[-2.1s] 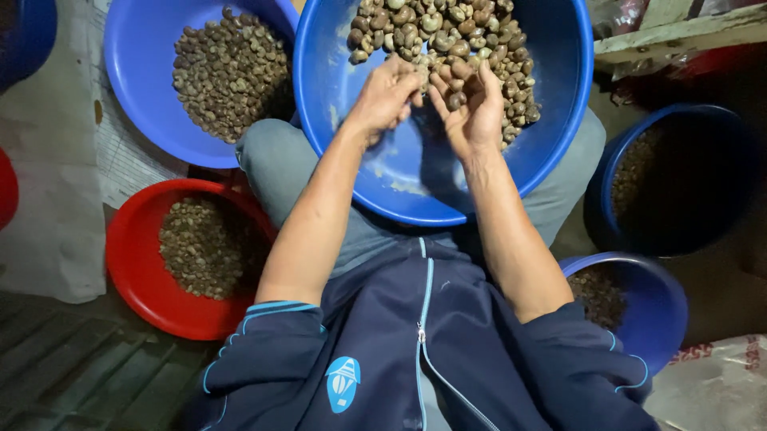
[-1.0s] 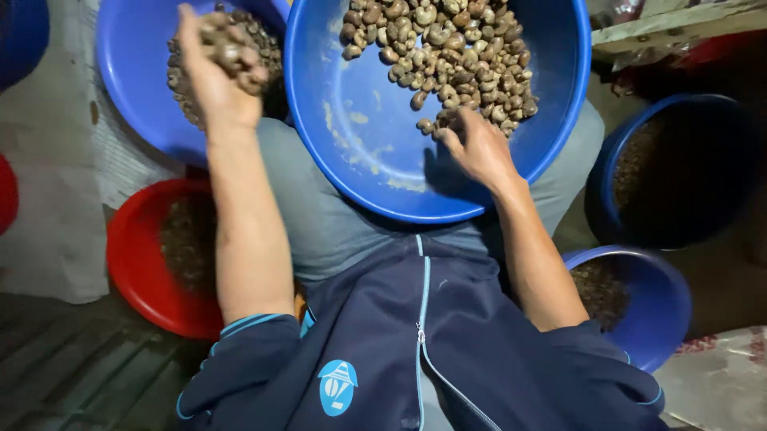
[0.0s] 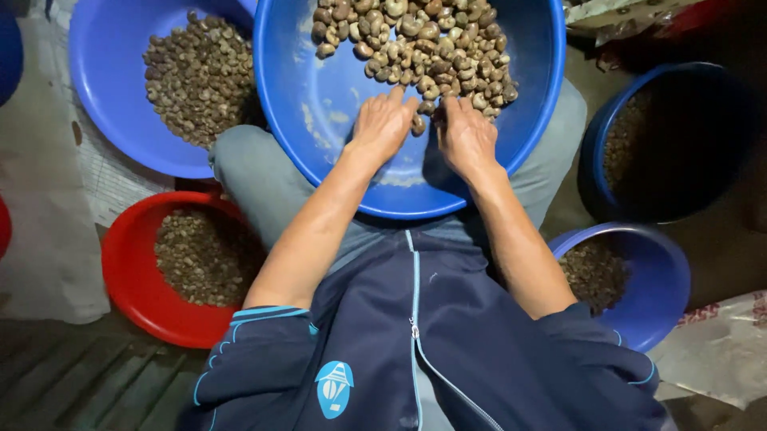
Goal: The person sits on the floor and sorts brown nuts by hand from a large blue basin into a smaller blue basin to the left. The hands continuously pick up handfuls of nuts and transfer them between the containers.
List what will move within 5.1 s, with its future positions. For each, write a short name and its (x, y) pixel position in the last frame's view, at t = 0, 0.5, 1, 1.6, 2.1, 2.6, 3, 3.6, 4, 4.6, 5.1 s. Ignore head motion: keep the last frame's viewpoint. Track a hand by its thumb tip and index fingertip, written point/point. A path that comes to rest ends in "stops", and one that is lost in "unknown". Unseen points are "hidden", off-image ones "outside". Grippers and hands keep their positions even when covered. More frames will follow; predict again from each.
handful of brown cashew nuts: hidden hidden hidden (465, 93) (465, 87) (415, 84) (374, 80) (380, 73) (393, 77) (417, 85) (382, 94)
left hand: (405, 115)/(408, 110) (388, 93)/(391, 83) (401, 96)/(390, 86) (409, 60)/(413, 71) (407, 112)/(413, 103) (395, 109)/(386, 100) (377, 57)/(377, 61) (385, 82)/(389, 76) (395, 97)/(388, 78) (394, 71)/(402, 66) (369, 61)/(389, 72)
right hand: (440, 126)/(448, 112) (428, 122)/(437, 111) (423, 122)/(438, 108) (484, 59)/(462, 77) (452, 73)/(452, 78) (417, 121)/(420, 112) (425, 108)/(435, 100) (424, 97)/(440, 85) (423, 103)/(436, 90) (450, 59)/(434, 56) (397, 105)/(404, 42)

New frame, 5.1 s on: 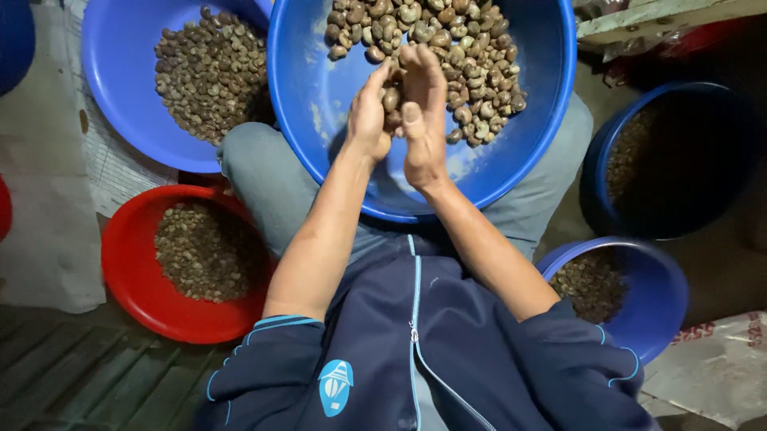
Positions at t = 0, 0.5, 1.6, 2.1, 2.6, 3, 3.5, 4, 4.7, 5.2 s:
handful of brown cashew nuts: (394, 98) (286, 87) hidden hidden hidden hidden hidden hidden hidden hidden
left hand: (382, 66)/(401, 77) (256, 55)/(285, 51) (374, 80)/(379, 63) (367, 87)/(363, 73) (369, 107)/(367, 96) (379, 124)/(377, 111) (374, 104)/(374, 98) (378, 112)/(376, 107) (372, 107)/(371, 99) (383, 110)/(379, 110)
right hand: (410, 109)/(419, 48) (497, 125)/(506, 104) (486, 129)/(498, 86) (397, 103)/(394, 54) (454, 141)/(460, 128) (440, 124)/(436, 103) (417, 120)/(419, 115) (403, 122)/(408, 105) (416, 113)/(425, 102) (416, 89)/(425, 99)

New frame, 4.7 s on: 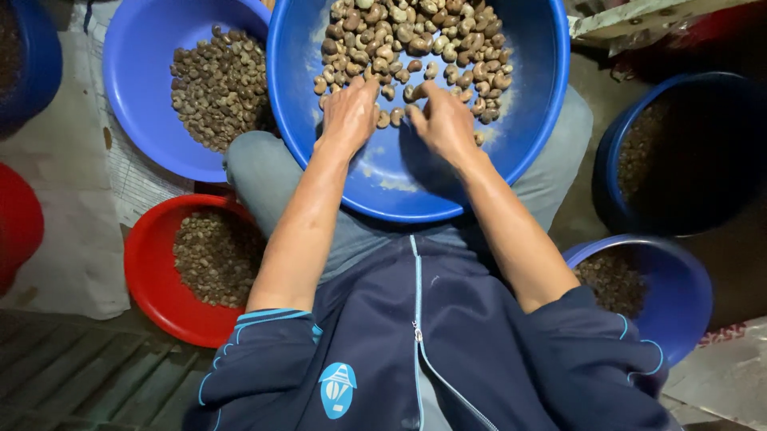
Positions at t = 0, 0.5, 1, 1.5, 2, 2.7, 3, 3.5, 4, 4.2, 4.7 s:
handful of brown cashew nuts: hidden hidden hidden hidden hidden (428, 120) (436, 107) (444, 100) (454, 92) (462, 114) (471, 104)
left hand: (369, 106)/(368, 99) (380, 109)/(377, 110) (379, 115)/(373, 100) (362, 75)/(364, 83) (356, 102)/(361, 98) (378, 102)/(377, 98) (387, 106)/(379, 101) (344, 52)/(354, 57) (376, 60)/(376, 81) (394, 91)/(393, 96) (398, 105)/(393, 104)
right hand: (412, 110)/(420, 99) (410, 86)/(420, 96) (391, 114)/(408, 99) (402, 110)/(413, 104) (423, 106)/(434, 107) (419, 92)/(417, 105) (435, 69)/(426, 79) (402, 104)/(413, 90) (469, 50)/(440, 54) (444, 93)/(444, 92) (430, 121)/(439, 104)

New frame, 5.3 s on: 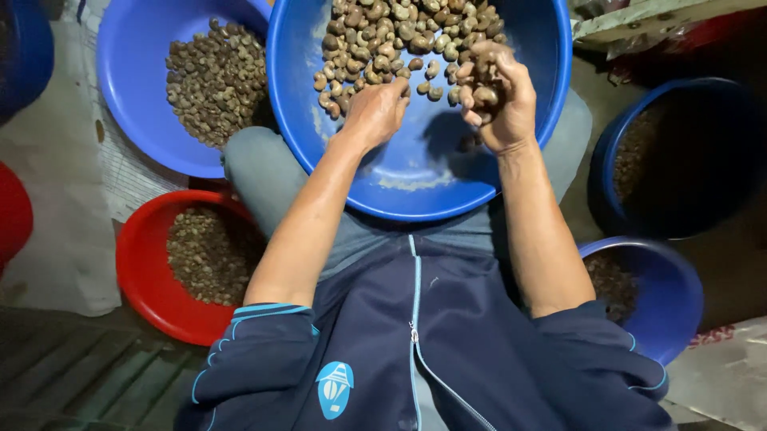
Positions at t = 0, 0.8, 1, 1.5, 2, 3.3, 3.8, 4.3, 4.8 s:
handful of brown cashew nuts: (483, 86) (481, 88) (424, 104) (375, 99) (161, 106) hidden hidden hidden hidden
left hand: (403, 104)/(401, 98) (434, 70)/(454, 84) (398, 68)/(427, 86) (352, 61)/(387, 70) (108, 98)/(146, 77) (373, 90)/(374, 68) (361, 99)/(382, 51) (371, 87)/(374, 68) (343, 88)/(343, 75)
right hand: (503, 58)/(478, 45) (522, 56)/(491, 62) (449, 76)/(420, 84) (464, 84)/(449, 77) (468, 129)/(467, 123) (483, 124)/(482, 118) (480, 126)/(479, 118) stops

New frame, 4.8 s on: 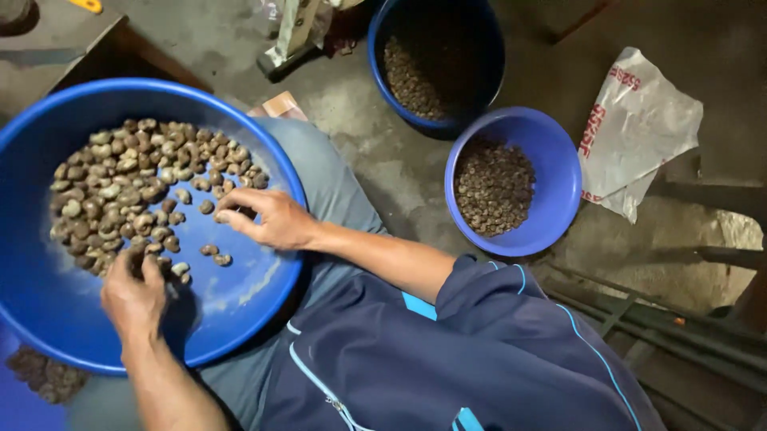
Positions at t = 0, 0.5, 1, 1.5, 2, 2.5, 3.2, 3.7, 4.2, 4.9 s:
left hand: (148, 261)/(140, 252) (150, 265)/(139, 255) (148, 263)/(140, 252) (149, 262)/(133, 252) (155, 261)/(146, 255) (163, 259)/(154, 263) (203, 254)/(191, 252) (201, 247)/(196, 245) (156, 236)/(142, 240) (192, 225)/(192, 224)
right hand: (228, 218)/(221, 212) (225, 220)/(222, 213) (221, 222)/(215, 216) (222, 222)/(216, 216) (223, 223)/(217, 217) (225, 222)/(219, 216) (236, 211)/(231, 212) (221, 238)/(218, 228) (219, 231)/(214, 223) (191, 199)/(205, 203)

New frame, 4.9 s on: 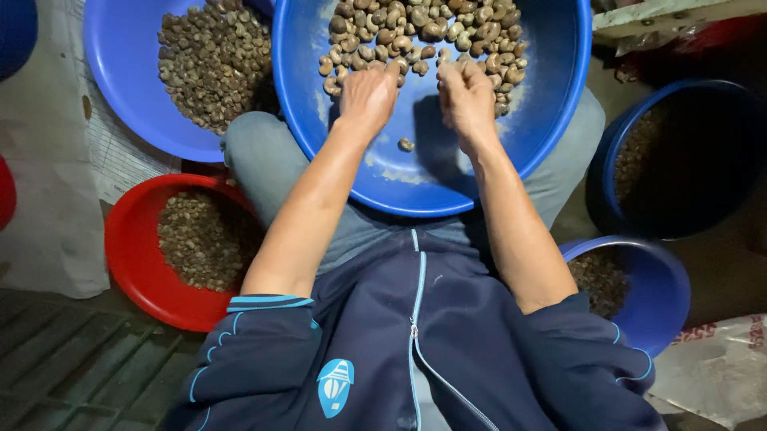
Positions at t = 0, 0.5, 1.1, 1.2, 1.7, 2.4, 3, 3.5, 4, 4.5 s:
handful of brown cashew nuts: (361, 64) (361, 63) (362, 64) (362, 64) (362, 65) hidden hidden (352, 51) hidden hidden
handful of brown cashew nuts: (448, 96) (438, 100) (426, 105) hidden hidden hidden (460, 76) (435, 81) hidden hidden
left hand: (384, 78)/(384, 77) (354, 35)/(368, 11) (366, 78)/(372, 70) (379, 82)/(374, 66) (369, 35)/(372, 36) (381, 66)/(379, 49) (390, 67)/(375, 60) (346, 14)/(357, 26) (363, 62)/(356, 53) (363, 82)/(353, 72)
right hand: (443, 67)/(444, 81) (402, 148)/(410, 131) (422, 79)/(419, 98) (419, 69)/(424, 95) (400, 83)/(412, 67) (402, 57)/(408, 35) (469, 51)/(455, 40) (420, 59)/(418, 57) (399, 78)/(413, 66) (413, 108)/(430, 88)

